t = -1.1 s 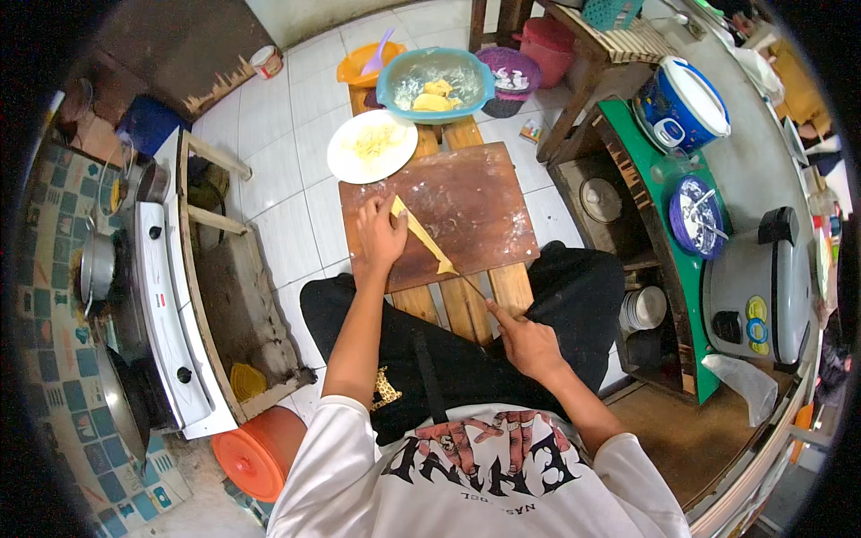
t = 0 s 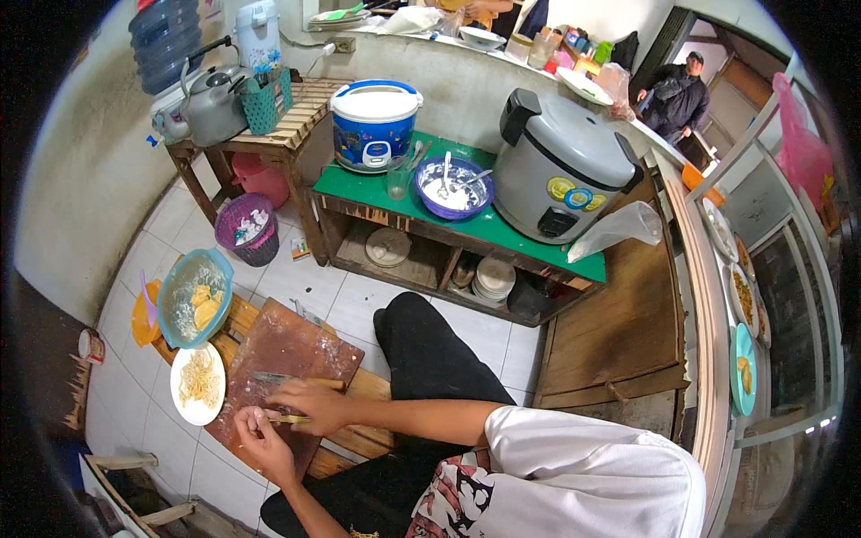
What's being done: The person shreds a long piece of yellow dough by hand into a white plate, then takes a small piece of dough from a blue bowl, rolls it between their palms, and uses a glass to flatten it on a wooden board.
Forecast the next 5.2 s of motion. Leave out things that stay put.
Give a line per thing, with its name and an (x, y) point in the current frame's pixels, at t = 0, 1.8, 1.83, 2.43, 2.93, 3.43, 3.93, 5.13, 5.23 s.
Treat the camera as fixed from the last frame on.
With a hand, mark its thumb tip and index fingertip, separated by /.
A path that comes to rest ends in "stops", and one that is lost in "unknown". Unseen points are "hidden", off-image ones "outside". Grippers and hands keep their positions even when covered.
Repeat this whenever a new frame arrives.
knife with wooden handle: (296, 381) (296, 371) (294, 371) (287, 402) (291, 417) (292, 418) (287, 418) (360, 423) (359, 420)
right hand: (291, 423)/(274, 405) (324, 372)/(323, 356) (322, 372)/(321, 356) (310, 402)/(293, 389) (317, 416)/(290, 404) (321, 419)/(292, 407) (333, 422)/(295, 412) (405, 423)/(368, 415) (408, 422)/(372, 413)

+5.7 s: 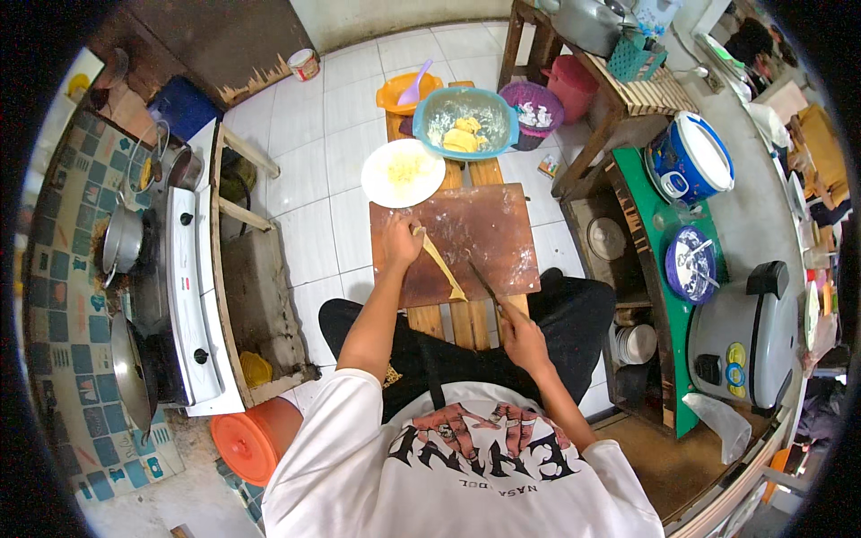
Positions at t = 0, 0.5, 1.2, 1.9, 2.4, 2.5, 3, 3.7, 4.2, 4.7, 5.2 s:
knife with wooden handle: (490, 292) (477, 251) stops
long yellow dough strip with a wide end: (441, 265) (440, 268) (428, 252) (428, 252) (428, 252) (428, 252) (426, 258) (428, 250) (430, 252) (435, 259) (436, 258)
thin yellow dough strand: hidden hidden (434, 259) (404, 156) hidden hidden hidden hidden hidden hidden hidden
left hand: (422, 229)/(416, 226) (428, 232)/(426, 231) (392, 232)/(397, 235) (377, 160)/(376, 158) (413, 251)/(410, 253) (417, 262)/(417, 264) (444, 279)/(443, 277) (448, 280)/(449, 269) (450, 280)/(452, 273) (430, 277)/(429, 272) (442, 281)/(439, 277)
right hand: (506, 323)/(504, 296) (492, 279)/(497, 249) (471, 278)/(473, 279) (431, 155)/(433, 147) (473, 281)/(468, 265) (471, 277)/(466, 262) (466, 280)/(465, 272) (448, 277)/(447, 272) (460, 283)/(461, 283) (445, 299)/(456, 284) (460, 290)/(461, 284)

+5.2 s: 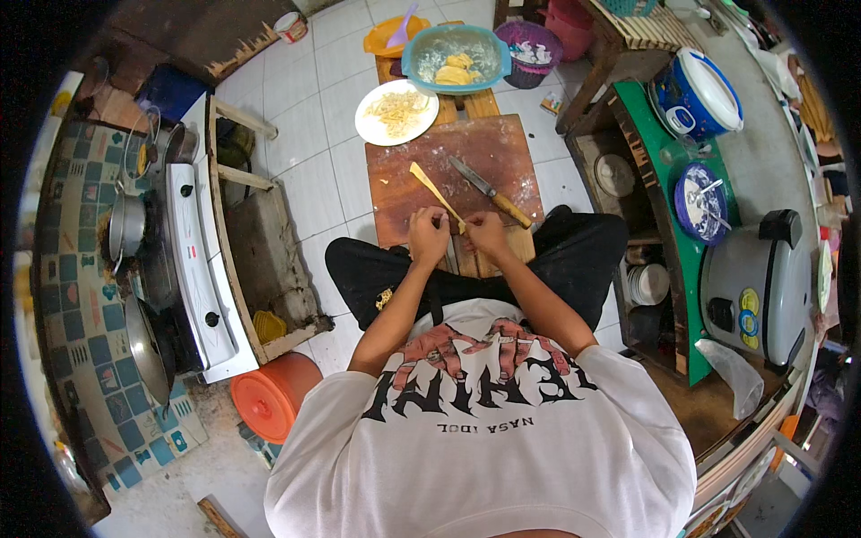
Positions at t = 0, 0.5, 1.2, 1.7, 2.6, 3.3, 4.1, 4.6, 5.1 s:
knife with wooden handle: (488, 191) (488, 191) (464, 200) (444, 201) (436, 193) (473, 238) (482, 249) (491, 235) (476, 183)
left hand: (445, 217)/(442, 213) (448, 213)/(430, 189) (421, 184)/(409, 169) (424, 186)/(414, 170) (425, 186)/(415, 170) (424, 185)/(414, 170) (422, 182)/(411, 169) (419, 187)/(401, 167) (417, 180)/(405, 174)
right hand: (465, 226)/(465, 221) (479, 222)/(483, 215) (479, 207)/(473, 202) (458, 213)/(451, 187) (457, 227)/(445, 198) (482, 258)/(469, 226) (503, 282)/(489, 247) (509, 264)/(503, 234) (488, 211)/(489, 183)

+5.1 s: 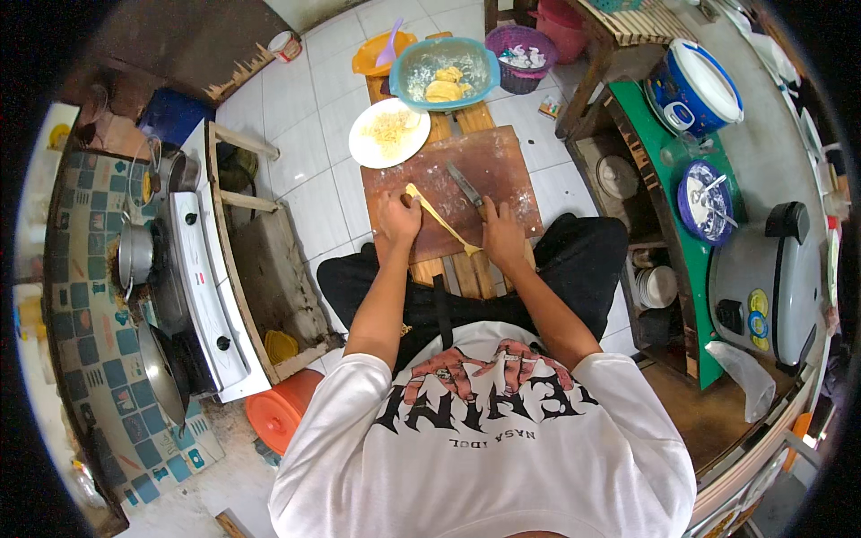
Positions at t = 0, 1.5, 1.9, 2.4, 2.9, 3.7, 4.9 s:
knife with wooden handle: (475, 198) (474, 203) (479, 203) (499, 227) (499, 233) (535, 215) (493, 195)
long yellow dough strip with a wide end: (439, 219) (404, 223) stops
left hand: (415, 197)/(404, 192) (451, 241)/(456, 250) (476, 241)/(477, 257) (474, 244)/(473, 255) (476, 244)/(475, 256) (471, 246)/(470, 254) (411, 189)/(406, 185)
right hand: (489, 225)/(488, 196) (474, 251)/(474, 242) (488, 216)/(491, 197) (518, 238)/(517, 218) (513, 237)/(513, 230) (545, 218)/(546, 216) (507, 224)/(508, 200)

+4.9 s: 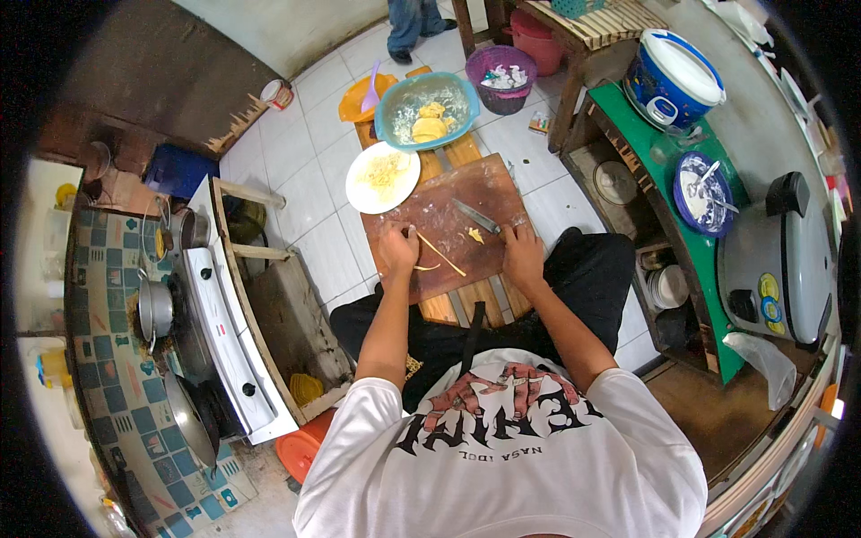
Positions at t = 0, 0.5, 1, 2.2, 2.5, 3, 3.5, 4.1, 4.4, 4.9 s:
long yellow dough strip with a wide end: (420, 266) (420, 266) (420, 266) (430, 254) (425, 247) (400, 246) (385, 270) (394, 306) (387, 312) (403, 305)
thin yellow dough strand: (440, 254) (444, 262) (412, 227) hidden hidden hidden hidden hidden hidden hidden
left hand: (411, 229)/(406, 226) (421, 247)/(421, 248) (355, 196)/(353, 195) (418, 246)/(409, 234) (417, 245)/(410, 235) (408, 244)/(411, 245) (404, 281)/(401, 277) (396, 311)/(394, 311) (385, 319)/(381, 319) (398, 319)/(397, 314)
right hand: (508, 251)/(506, 227) (457, 269)/(455, 246) (446, 254)/(441, 245) (462, 243)/(455, 232) (434, 242)/(429, 236) (407, 231)/(409, 241) (387, 256)/(387, 258) (410, 295)/(399, 289) (409, 302)/(410, 304) (413, 300)/(416, 300)

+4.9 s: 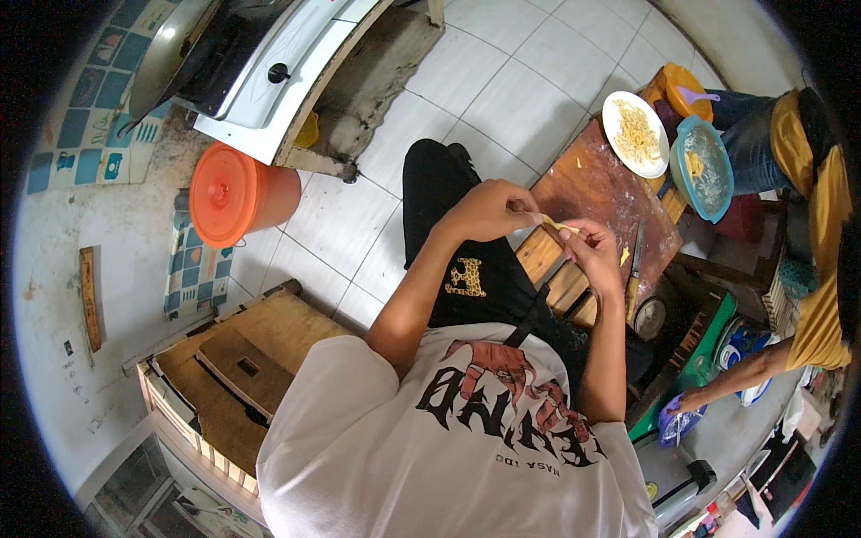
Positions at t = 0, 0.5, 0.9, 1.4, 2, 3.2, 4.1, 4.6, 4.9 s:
knife with wooden handle: (635, 269) (635, 269) (635, 269) (635, 269) (623, 251) (623, 257) (625, 263) (619, 266) (627, 261)
long yellow dough strip with a wide end: (556, 226) (564, 243) (569, 243) (602, 256) (593, 239) (616, 245) (615, 234) (611, 235) (620, 240)
left hand: (536, 226)/(531, 217) (552, 254)/(550, 244) (554, 250)/(551, 246) (553, 258)/(549, 260) (559, 263)/(556, 253) (610, 210)/(605, 206) (604, 192)/(606, 187) (605, 201)/(604, 190) (615, 205)/(612, 201)
right hand: (561, 231)/(559, 232) (562, 247)/(561, 247) (572, 244)/(574, 249) (615, 253)/(612, 258) (633, 255)/(643, 249) (612, 274)/(628, 272) (616, 277)/(626, 275) (613, 282)/(628, 277) (618, 281)/(635, 276)

